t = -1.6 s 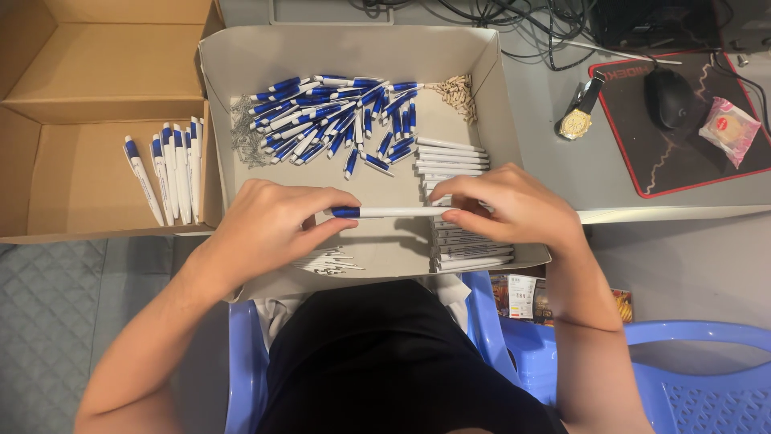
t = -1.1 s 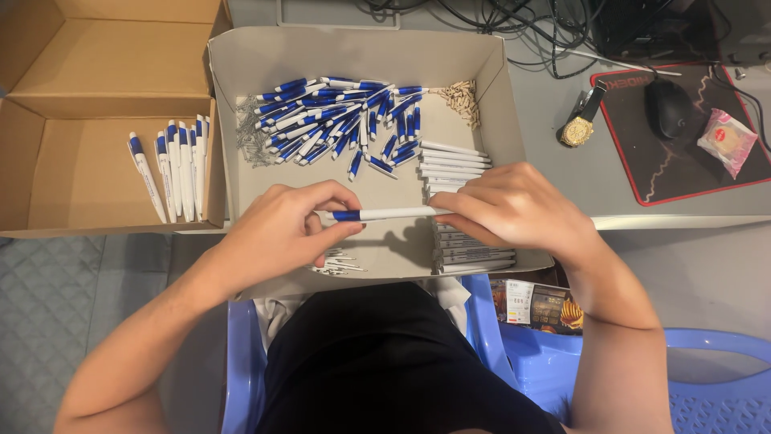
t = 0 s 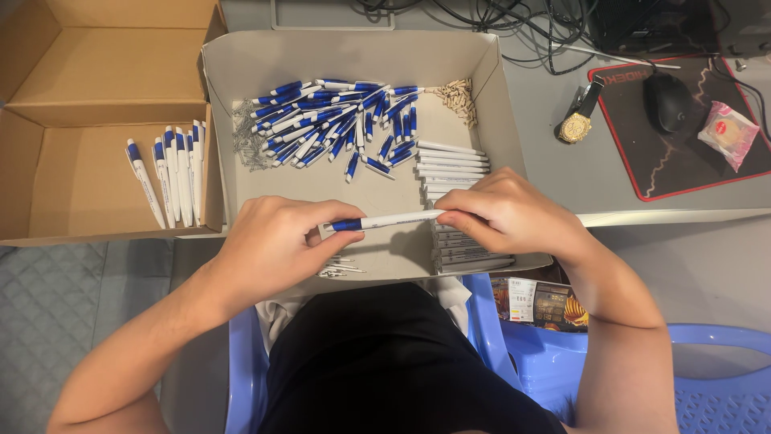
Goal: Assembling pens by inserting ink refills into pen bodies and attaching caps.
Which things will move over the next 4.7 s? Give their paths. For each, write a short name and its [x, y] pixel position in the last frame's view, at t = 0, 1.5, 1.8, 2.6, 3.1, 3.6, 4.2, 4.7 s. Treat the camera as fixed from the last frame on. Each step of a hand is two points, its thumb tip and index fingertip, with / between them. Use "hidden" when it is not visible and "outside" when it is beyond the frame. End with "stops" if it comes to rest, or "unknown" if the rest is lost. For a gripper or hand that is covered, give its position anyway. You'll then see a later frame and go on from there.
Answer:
blue and white pen: [383, 221] [155, 157] [169, 174] hidden hidden hidden hidden hidden
left hand: [344, 232]/[359, 218] [149, 124]/[144, 145] [190, 136]/[167, 151] [204, 189]/[203, 218] [213, 201]/[206, 216] [308, 224]/[300, 216] [310, 265]/[307, 260] [321, 251]/[319, 250]
right hand: [443, 211]/[441, 221] [473, 212]/[462, 216] [487, 211]/[475, 212] [490, 195]/[492, 193] [506, 189]/[504, 190] [494, 193]/[493, 195] [484, 194]/[479, 195] [467, 191]/[467, 189]

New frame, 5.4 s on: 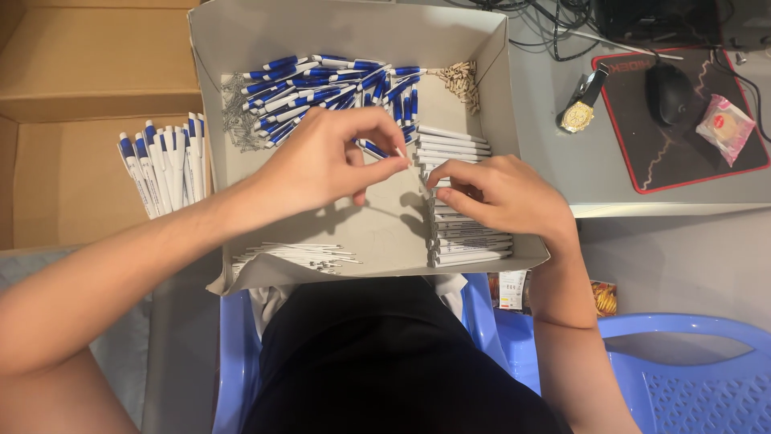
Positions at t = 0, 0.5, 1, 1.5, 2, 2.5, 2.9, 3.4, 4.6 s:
thin white ink refill: [405, 159] [424, 162] [423, 170] [422, 171] [423, 171] [424, 167] [426, 165] stops
small metal spring: hidden hidden hidden hidden hidden hidden [363, 84] [391, 129] [393, 122]
left hand: [395, 167]/[402, 156] [342, 135]/[332, 112] [222, 124]/[229, 134] [236, 131]/[240, 148] [242, 128]/[246, 132] [296, 68]/[298, 75] [350, 78]/[355, 81] [387, 124]/[386, 123] [391, 118]/[385, 120]
right hand: [446, 190]/[439, 185] [447, 188]/[461, 204] [449, 194]/[457, 205] [449, 195]/[458, 206] [449, 194]/[461, 206] [450, 192]/[458, 206] [447, 191]/[451, 202] [449, 189]/[445, 198] [453, 188]/[469, 202]

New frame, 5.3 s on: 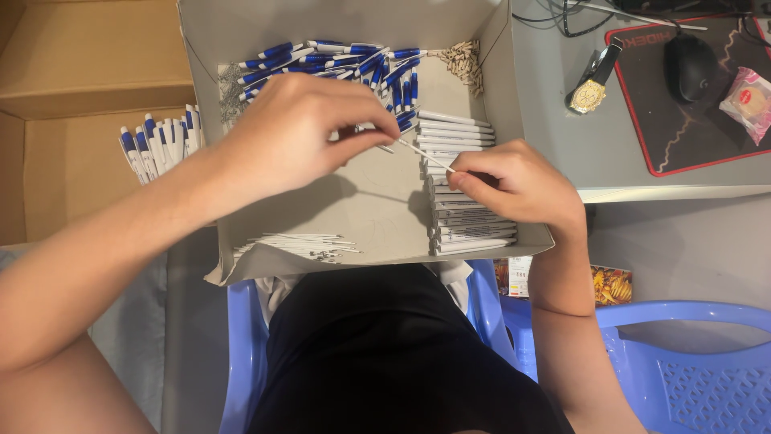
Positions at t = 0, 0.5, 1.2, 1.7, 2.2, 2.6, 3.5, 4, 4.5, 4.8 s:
thin white ink refill: [428, 157] [440, 160] [448, 164] [487, 156] [488, 154] [493, 152] [486, 152] stops
small metal spring: [399, 140] [426, 151] hidden hidden [459, 146] [462, 142] [458, 143] [458, 148] stops
white pen barrel: hidden hidden hidden hidden [450, 118] [450, 118] [451, 120] [451, 116] [431, 71] [397, 109]
left hand: [394, 143]/[394, 139] [416, 151]/[419, 149] [425, 164]/[429, 162] [445, 177]/[461, 132] [403, 122]/[409, 104] [415, 110]/[416, 110] [412, 113]/[414, 115] [416, 109]/[416, 104] [411, 68]/[415, 53] [387, 96]/[393, 86]
right hand: [454, 175]/[466, 189] [457, 172]/[449, 183] [456, 171]/[448, 182] [463, 156]/[470, 157] [471, 150]/[483, 153] [474, 146]/[485, 150] [471, 151]/[483, 149] [470, 152]/[483, 152] stops

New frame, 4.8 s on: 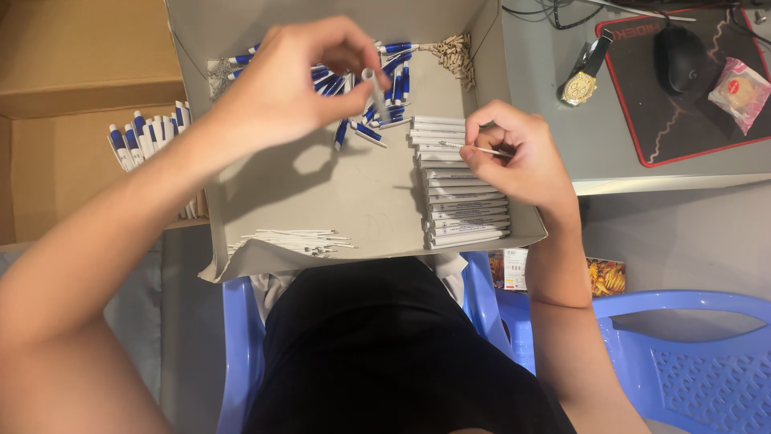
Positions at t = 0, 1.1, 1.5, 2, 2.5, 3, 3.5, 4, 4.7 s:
thin white ink refill: [476, 148] [476, 157] [475, 158] [472, 153] [471, 155] [471, 158] [457, 153] hidden hidden
white pen barrel: [375, 92] [406, 153] [404, 152] [402, 150] [403, 152] [407, 162] [415, 161] [365, 149] [330, 173]
left hand: [375, 89]/[381, 79] [415, 160]/[413, 145] [415, 158]/[412, 145] [413, 157]/[410, 147] [415, 160]/[413, 149] [419, 167]/[414, 160] [405, 165]/[406, 162] [374, 158]/[376, 147] [368, 162]/[353, 166]
right hand: [463, 148]/[474, 148] [457, 160]/[453, 154] [456, 161]/[452, 155] [456, 154]/[452, 147] [453, 155]/[449, 150] [451, 156]/[439, 151] [453, 172]/[438, 126] [504, 84]/[479, 86] [449, 38]/[442, 36]

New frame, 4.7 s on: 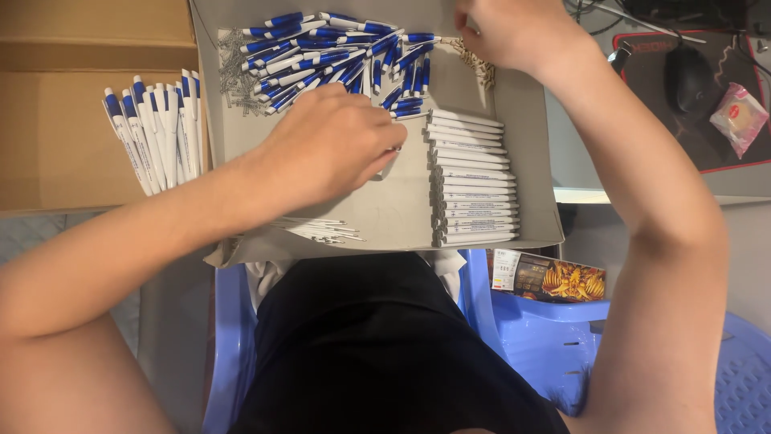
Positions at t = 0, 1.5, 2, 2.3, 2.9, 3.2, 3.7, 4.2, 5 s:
small beige clicker piece: hidden hidden [472, 40] [474, 73] [469, 76] [466, 78] [461, 81] [417, 138] [412, 149]
left hand: [391, 153]/[375, 155] [397, 155]/[371, 161] [392, 154]/[365, 163] [389, 157]/[363, 164] [391, 158]/[364, 163] [393, 156]/[369, 162] [400, 156]/[400, 149] stops
right hand: [476, 33]/[468, 30] [463, 45]/[469, 39] [465, 47]/[473, 46] [463, 81]/[468, 80] [466, 110]/[472, 103] [466, 106]/[472, 102] [475, 94]/[471, 82] [437, 143]/[420, 134] [433, 144]/[417, 141]

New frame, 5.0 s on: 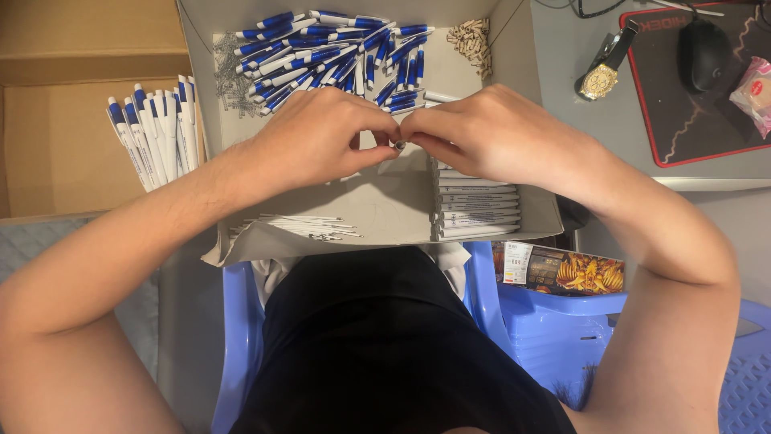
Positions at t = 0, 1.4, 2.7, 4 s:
white pen barrel: [392, 154] [393, 149] [392, 163] [450, 120]
left hand: [395, 153]/[391, 148] [387, 150]/[390, 143] [369, 109]/[366, 100] [361, 122]/[368, 112]
right hand: [420, 138]/[404, 135] [440, 131]/[424, 143] [403, 170]/[385, 163] [426, 121]/[411, 111]

